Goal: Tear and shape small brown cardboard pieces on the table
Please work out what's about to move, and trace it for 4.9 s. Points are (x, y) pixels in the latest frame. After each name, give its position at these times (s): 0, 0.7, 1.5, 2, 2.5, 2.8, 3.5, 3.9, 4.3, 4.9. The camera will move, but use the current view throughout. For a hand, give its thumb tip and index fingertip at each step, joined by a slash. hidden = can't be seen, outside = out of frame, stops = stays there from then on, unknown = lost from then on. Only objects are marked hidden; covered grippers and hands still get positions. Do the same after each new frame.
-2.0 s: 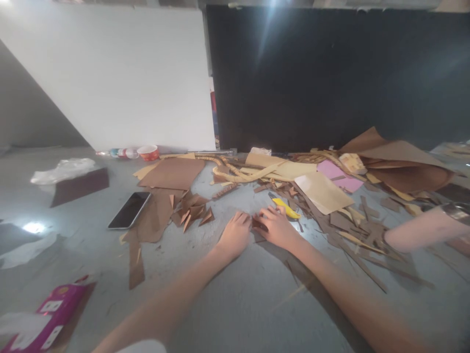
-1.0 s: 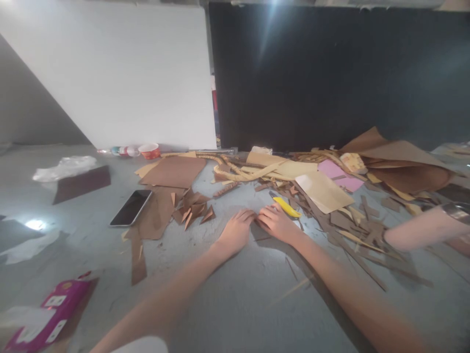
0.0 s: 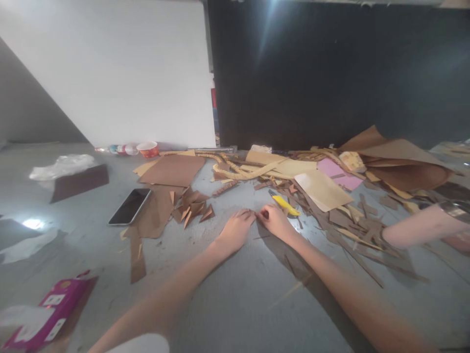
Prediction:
small folded brown cardboard piece: (258, 214) (256, 215) (255, 219) (257, 223) stops
left hand: (246, 225)/(258, 219) (246, 224)/(257, 224) (251, 221)/(254, 222) (245, 232)/(256, 229) (244, 237)/(261, 228) (245, 236)/(261, 228) (244, 237)/(260, 228) (241, 238)/(261, 227) (244, 238)/(260, 229) (247, 239)/(262, 229)
right hand: (257, 212)/(262, 217) (261, 216)/(260, 219) (261, 221)/(263, 222) (262, 225)/(262, 229) (263, 226)/(260, 229) (262, 224)/(260, 227) (259, 221)/(263, 225) (260, 222)/(263, 225) (261, 223)/(264, 225) (264, 229)/(262, 231)

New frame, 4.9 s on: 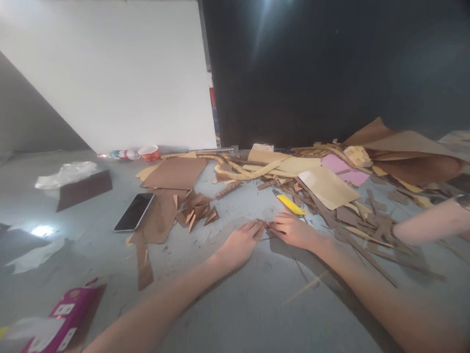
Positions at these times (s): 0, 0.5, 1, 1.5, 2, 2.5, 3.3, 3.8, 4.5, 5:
small folded brown cardboard piece: (266, 226) (263, 226) (263, 226) (262, 227) (262, 227) (262, 227) (257, 228) (254, 224) (260, 208) (257, 207)
left hand: (253, 240)/(268, 230) (261, 235)/(262, 236) (261, 228)/(260, 231) (258, 231)/(258, 232) (253, 241)/(262, 231) (254, 249)/(265, 233) (242, 233)/(255, 230) (250, 225)/(254, 221) (264, 213)/(262, 217) (260, 210)/(258, 210)
right hand: (270, 230)/(268, 232) (266, 232)/(262, 230) (265, 232)/(265, 232) (264, 232)/(264, 232) (264, 233)/(265, 232) (265, 233)/(263, 230) (264, 233)/(265, 234) (263, 224)/(265, 232) (264, 204)/(265, 210) (261, 206)/(261, 212)

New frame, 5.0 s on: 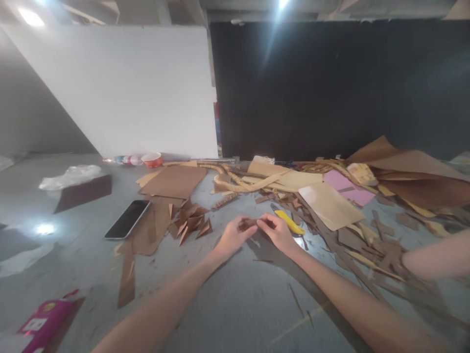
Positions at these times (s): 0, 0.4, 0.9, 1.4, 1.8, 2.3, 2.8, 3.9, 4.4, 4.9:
small folded brown cardboard piece: (253, 223) (250, 226) (249, 227) (251, 225) (252, 223) (253, 222) (253, 225) (263, 213) stops
chain of folded brown cardboard pieces: (225, 201) (225, 201) (225, 201) (225, 201) (225, 201) (225, 201) (225, 201) (232, 204) (253, 226) (252, 227)
left hand: (256, 226)/(255, 226) (256, 228)/(256, 236) (252, 233)/(254, 239) (251, 220)/(254, 224) (251, 222)/(253, 223) (251, 222)/(253, 225) (257, 228)/(257, 234) (237, 209)/(238, 206) (252, 231)/(255, 220) (252, 231)/(255, 220)
right hand: (257, 222)/(257, 228) (257, 224)/(259, 223) (255, 229)/(254, 230) (257, 225)/(254, 227) (256, 228)/(252, 230) (258, 221)/(257, 226) (258, 223)/(260, 231) (261, 216)/(261, 221) (264, 216)/(264, 218) (266, 216)/(267, 220)

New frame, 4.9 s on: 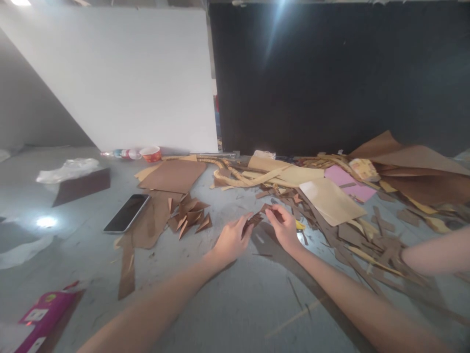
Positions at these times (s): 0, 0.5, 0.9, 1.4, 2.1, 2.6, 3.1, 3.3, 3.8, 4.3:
small folded brown cardboard piece: (264, 208) (261, 214) (257, 213) (256, 216) (253, 218) (255, 217) (256, 218) (255, 218) (255, 217) (254, 214)
right hand: (266, 211)/(266, 216) (262, 215)/(260, 220) (259, 216)/(257, 216) (259, 220)/(256, 218) (258, 222)/(253, 221) (258, 219)/(256, 224) (259, 219)/(259, 222) (256, 221)/(257, 228) (259, 221)/(255, 222) (259, 221)/(256, 220)

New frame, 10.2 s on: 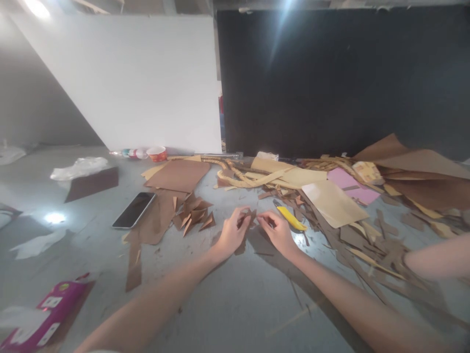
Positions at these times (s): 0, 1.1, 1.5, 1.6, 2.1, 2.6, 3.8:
chain of folded brown cardboard pieces: (248, 220) (254, 203) stops
small brown cardboard piece: hidden (205, 200) (216, 203) (229, 208) (252, 220) (250, 223) (249, 222)
left hand: (249, 216)/(250, 209) (204, 216)/(206, 214) (214, 209)/(215, 214) (221, 212)/(220, 218) (246, 227)/(244, 233) (244, 221)/(240, 227) (252, 222)/(251, 229)
right hand: (259, 219)/(257, 221) (254, 229)/(246, 222) (254, 228)/(247, 224) (254, 226)/(248, 222) (255, 221)/(258, 231) (255, 220)/(263, 230) (254, 224)/(261, 236)

